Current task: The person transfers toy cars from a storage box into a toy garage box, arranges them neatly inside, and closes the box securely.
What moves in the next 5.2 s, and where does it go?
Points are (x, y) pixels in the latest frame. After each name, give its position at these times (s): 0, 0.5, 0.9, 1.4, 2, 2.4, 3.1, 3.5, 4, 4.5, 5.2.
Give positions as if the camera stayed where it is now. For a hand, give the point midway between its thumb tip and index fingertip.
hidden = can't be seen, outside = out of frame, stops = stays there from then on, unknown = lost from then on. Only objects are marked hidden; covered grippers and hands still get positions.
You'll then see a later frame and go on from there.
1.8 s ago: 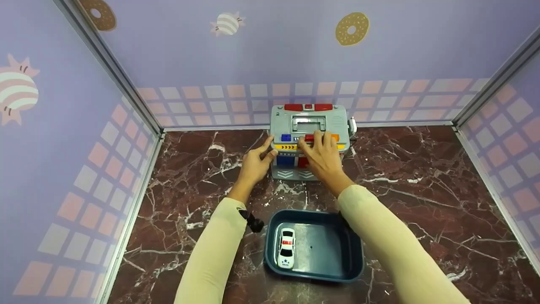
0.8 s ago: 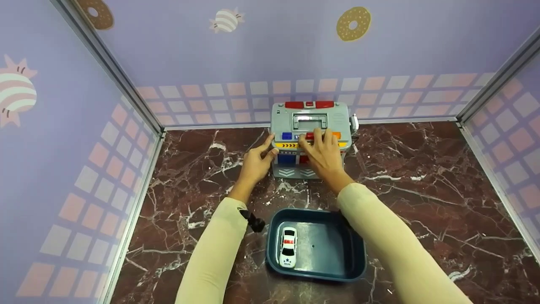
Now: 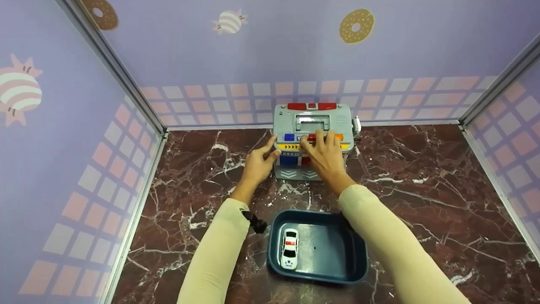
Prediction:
right hand: (307, 141) (307, 141) (305, 146) (306, 149) (303, 155) (301, 150) (296, 147) (292, 146) (287, 147) stops

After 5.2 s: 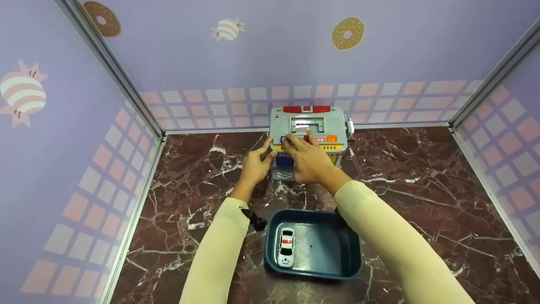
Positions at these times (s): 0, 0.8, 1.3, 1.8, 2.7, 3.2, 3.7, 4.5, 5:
right hand: (285, 152) (284, 154) (284, 154) (284, 151) (288, 163) (288, 176) (286, 190) (284, 214) (279, 229)

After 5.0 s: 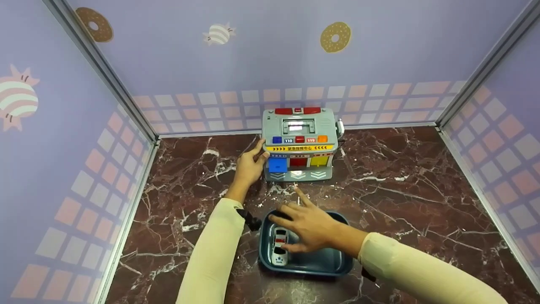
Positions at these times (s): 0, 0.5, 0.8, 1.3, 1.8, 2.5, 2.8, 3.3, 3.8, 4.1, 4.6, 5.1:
white toy police car: (280, 247) (280, 247) (280, 247) (280, 247) (279, 246) (280, 244) (281, 241) (284, 235) (288, 224) (290, 216) (293, 205) (296, 196)
right hand: (272, 228) (272, 240) (271, 246) (273, 250) (272, 250) (273, 247) (274, 244) (277, 240) (281, 228) (284, 219) (286, 207) (290, 199)

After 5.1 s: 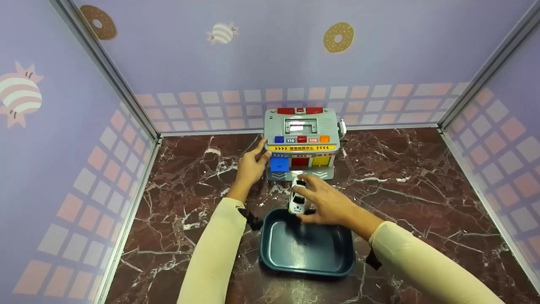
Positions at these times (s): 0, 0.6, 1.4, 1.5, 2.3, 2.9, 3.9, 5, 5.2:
white toy police car: (298, 195) (298, 188) (292, 188) (292, 187) (283, 188) (281, 188) (280, 187) (278, 182) (278, 182)
right hand: (291, 199) (292, 189) (285, 188) (285, 189) (277, 189) (274, 189) (274, 187) (279, 187) (278, 187)

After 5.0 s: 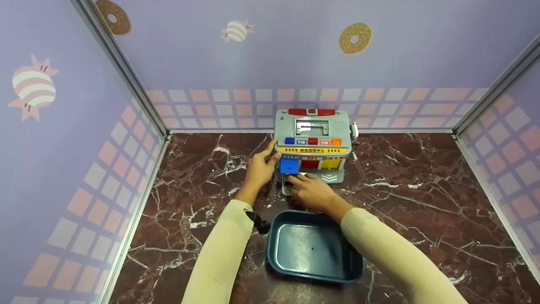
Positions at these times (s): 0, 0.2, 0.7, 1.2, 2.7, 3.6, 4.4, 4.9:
right hand: (288, 189) (287, 189) (290, 189) (293, 185) (293, 183) stops

